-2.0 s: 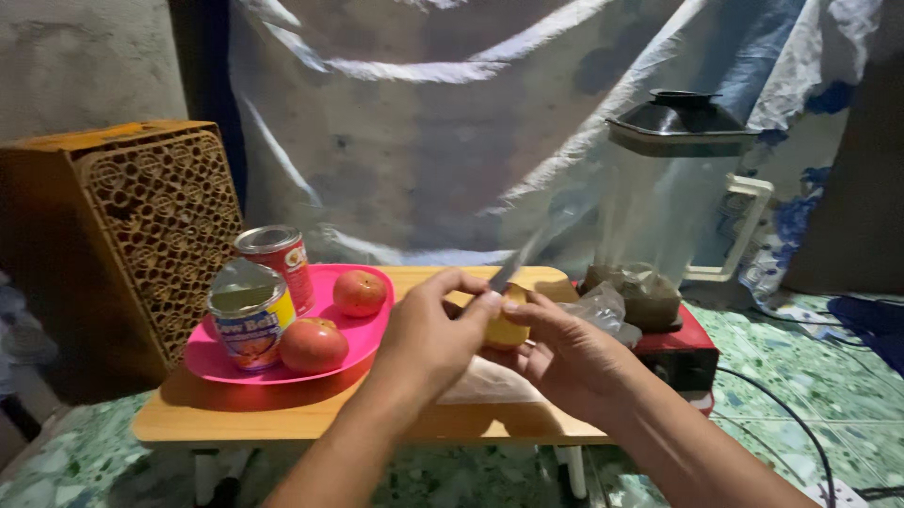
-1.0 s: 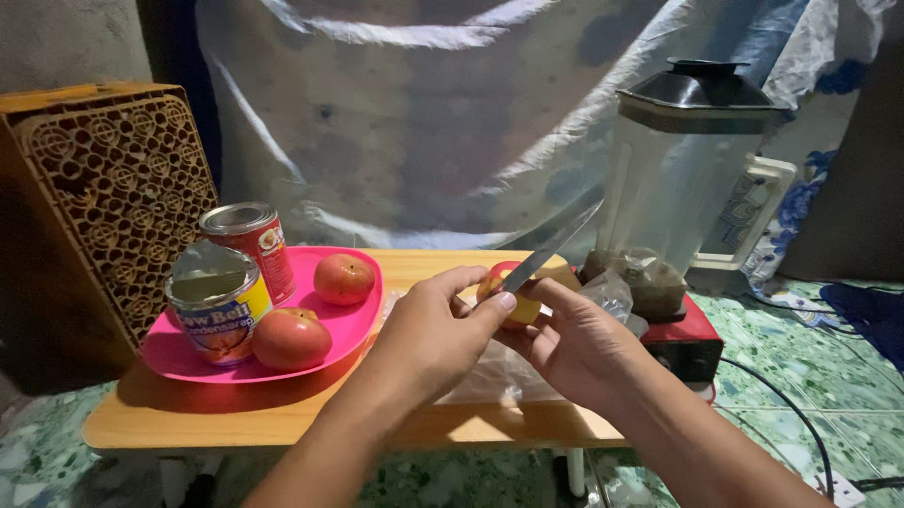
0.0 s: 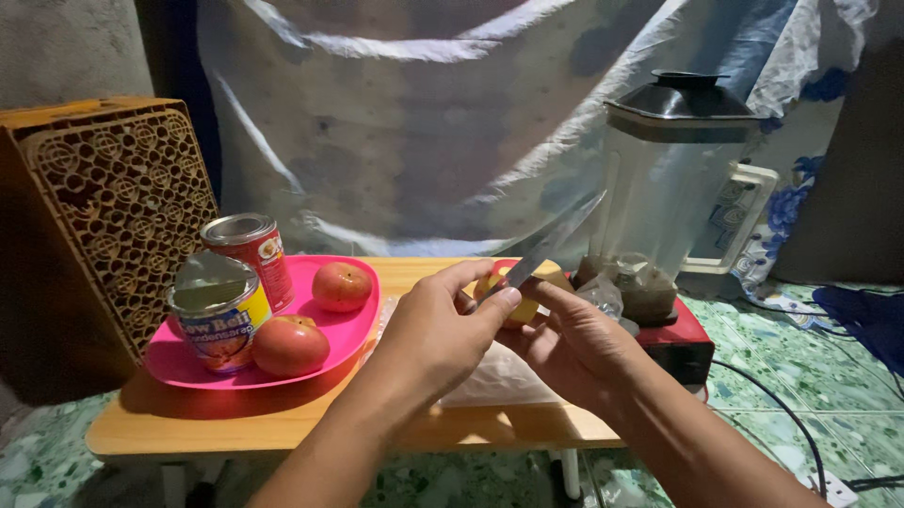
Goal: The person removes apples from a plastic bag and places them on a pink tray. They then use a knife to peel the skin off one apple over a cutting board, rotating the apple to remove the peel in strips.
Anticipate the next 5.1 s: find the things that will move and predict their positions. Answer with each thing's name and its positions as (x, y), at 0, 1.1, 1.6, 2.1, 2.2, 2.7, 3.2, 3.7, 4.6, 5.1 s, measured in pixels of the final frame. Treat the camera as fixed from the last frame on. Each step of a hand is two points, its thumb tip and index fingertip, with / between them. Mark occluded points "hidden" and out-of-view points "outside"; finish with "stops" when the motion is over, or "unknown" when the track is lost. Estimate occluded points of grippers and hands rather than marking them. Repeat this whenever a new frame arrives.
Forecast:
knife with orange handle: (503, 286) (503, 282) (502, 279) (488, 283) (499, 290) (503, 292) (507, 287) (496, 279) (422, 313) (477, 301)
left hand: (513, 295)/(504, 272) (511, 288)/(500, 274) (508, 282)/(494, 282) (490, 291)/(472, 266) (499, 299)/(487, 269) (505, 301)/(503, 276) (511, 295)/(500, 283) (494, 275)/(489, 286) (433, 316)/(417, 323) (478, 312)/(449, 279)
right hand: (523, 276)/(498, 273) (526, 278)/(500, 279) (521, 278)/(494, 283) (516, 284)/(491, 285) (518, 287)/(490, 288) (535, 286)/(508, 288) (530, 289)/(508, 293) (526, 289)/(500, 296) (519, 293)/(498, 294) (513, 287)/(484, 290)

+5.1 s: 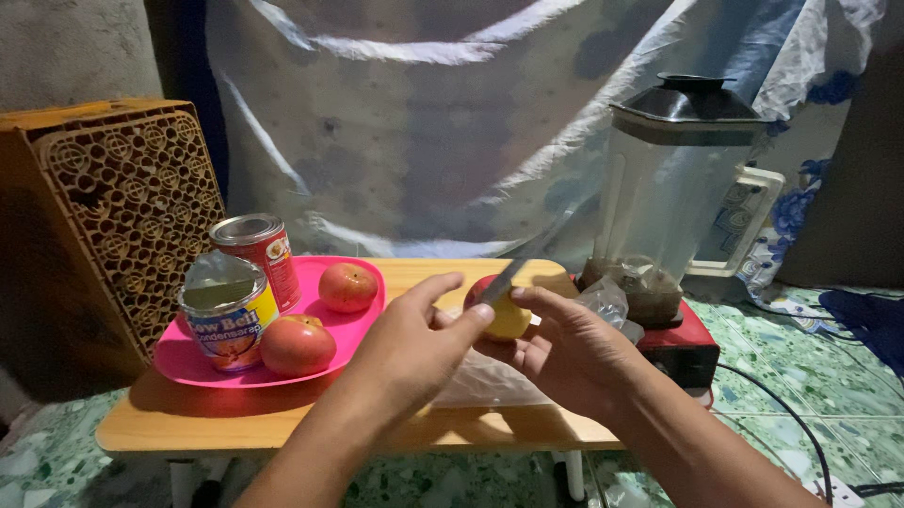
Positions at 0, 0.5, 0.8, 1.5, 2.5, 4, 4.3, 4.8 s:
knife with orange handle: (482, 302) (492, 302) (495, 299) (497, 286) (502, 302) (502, 296) (480, 307) (424, 303)
left hand: (483, 313)/(454, 280) (500, 313)/(494, 273) (499, 309)/(493, 282) (498, 291)/(487, 292) (505, 317)/(502, 289) (504, 308)/(492, 298) (488, 289)/(490, 302) (430, 312)/(417, 346)
right hand: (518, 289)/(489, 291) (520, 293)/(484, 286) (522, 293)/(494, 287) (511, 294)/(493, 288) (521, 291)/(501, 292) (518, 298)/(492, 300) (515, 313)/(488, 294) (536, 284)/(516, 280)

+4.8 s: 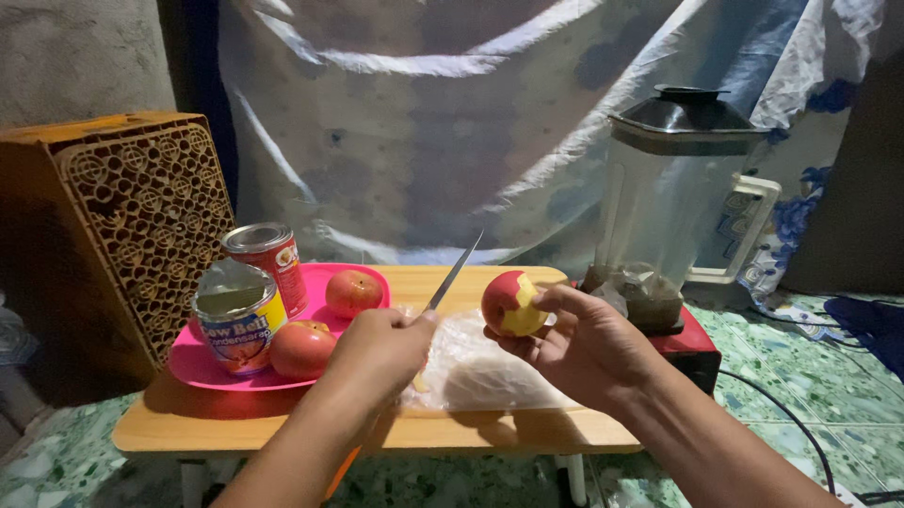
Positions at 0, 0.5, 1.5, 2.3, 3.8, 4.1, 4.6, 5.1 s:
partly peeled red and yellow apple: (514, 305) (501, 315) (525, 308) (522, 312) (534, 304) (531, 305) stops
knife with orange handle: (428, 309) (426, 321) (509, 314) (511, 298) (477, 301) (444, 307) (431, 313) (492, 297)
left hand: (433, 317)/(420, 351) (435, 328)/(429, 329) (518, 327)/(513, 286) (516, 307)/(509, 298) (482, 276)/(492, 291) (458, 310)/(435, 350) (446, 313)/(412, 348) (491, 305)/(443, 281)
right hand: (535, 290)/(517, 286) (516, 300)/(500, 303) (540, 292)/(517, 295) (534, 288)/(510, 291) (548, 285)/(524, 293) (548, 288)/(529, 288) (545, 282)/(525, 285) (545, 279)/(519, 285)

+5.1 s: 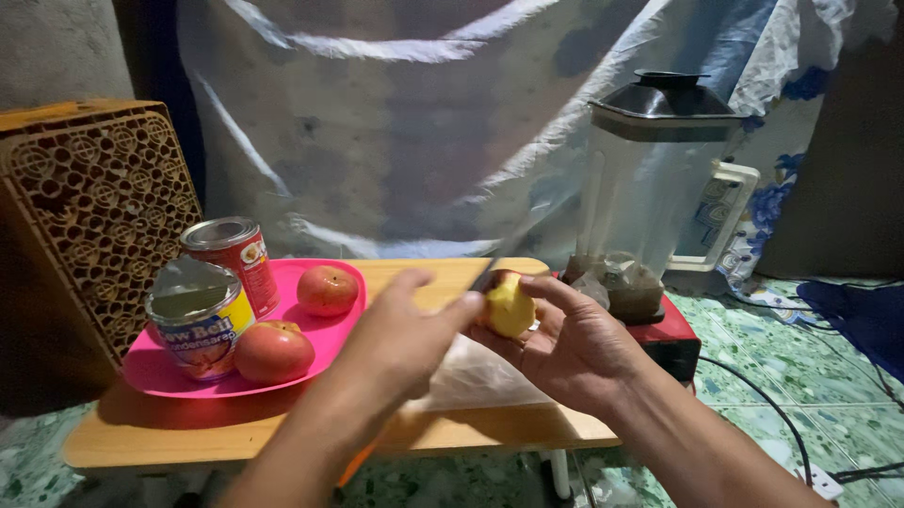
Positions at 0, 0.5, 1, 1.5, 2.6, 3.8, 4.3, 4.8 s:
knife with orange handle: (470, 292) (503, 289) (502, 287) (459, 281) (480, 292) (441, 294) (438, 292) (468, 294)
left hand: (469, 301)/(419, 277) (514, 294)/(497, 266) (509, 293)/(484, 280) (466, 278)/(468, 296) (480, 306)/(477, 268) (444, 295)/(424, 302) (445, 293)/(431, 297) (471, 301)/(465, 286)
right hand: (525, 273)/(497, 280) (531, 267)/(508, 274) (528, 280)/(505, 277) (512, 272)/(481, 271) (524, 262)/(482, 286) (517, 259)/(477, 281) (515, 271)/(471, 299) (513, 268)/(480, 288)

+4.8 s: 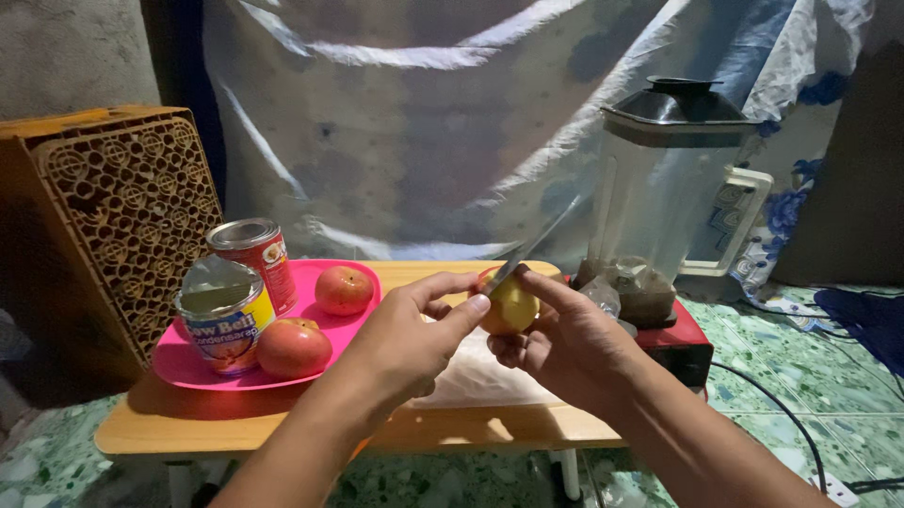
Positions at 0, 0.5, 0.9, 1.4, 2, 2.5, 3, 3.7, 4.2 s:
partly peeled red and yellow apple: (507, 302) (487, 314) (504, 303) (504, 306) (498, 308) (498, 312) (498, 318) (491, 309) (500, 305)
knife with orange handle: (482, 294) (460, 279) (442, 299) (426, 308) (488, 304) (487, 293) (487, 291) (460, 284) (490, 298)
left hand: (485, 300)/(479, 286) (463, 282)/(460, 291) (456, 303)/(430, 297) (439, 310)/(416, 317) (487, 316)/(486, 285) (488, 307)/(486, 284) (488, 304)/(476, 294) (469, 289)/(465, 290) (490, 314)/(488, 275)
right hand: (525, 269)/(493, 289) (504, 284)/(471, 302) (526, 274)/(497, 288) (521, 277)/(497, 291) (511, 298)/(491, 304) (510, 299)/(488, 305) (503, 302)/(486, 311) (508, 307)/(478, 290) (518, 288)/(486, 288)

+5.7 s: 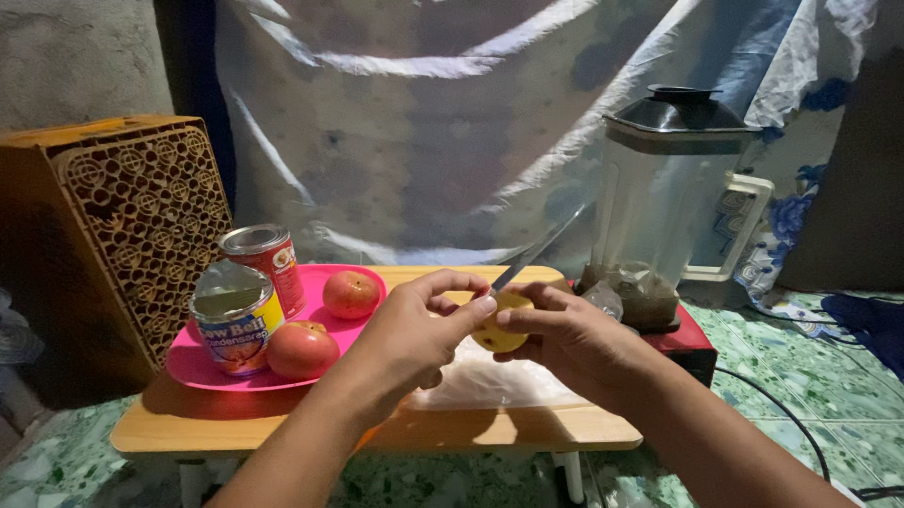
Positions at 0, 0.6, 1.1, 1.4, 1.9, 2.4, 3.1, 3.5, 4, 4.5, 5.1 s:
partly peeled red and yellow apple: (500, 320) (497, 324) (503, 314) (502, 314) (495, 314) (492, 309) (499, 302) (503, 297) (506, 302) (508, 301) (502, 312)
knife with orange handle: (489, 292) (476, 296) (425, 317) (408, 323) (412, 334) (445, 305) (482, 298) stops
left hand: (491, 302)/(483, 289) (477, 291)/(480, 307) (430, 295)/(430, 332) (398, 310)/(414, 344) (412, 315)/(418, 346) (476, 292)/(454, 274) (489, 311)/(487, 269) (489, 311)/(488, 269) (491, 309)/(490, 278) (488, 312)/(494, 276) (494, 305)/(490, 279)
right hand: (507, 309)/(488, 296) (501, 315)/(478, 299) (516, 310)/(495, 293) (517, 296)/(499, 300) (516, 303)/(500, 307) (516, 286)/(488, 294) (526, 275)/(499, 281) (528, 268)/(500, 277) (526, 281)/(504, 294) (535, 279)/(507, 287) (524, 287)/(493, 293)

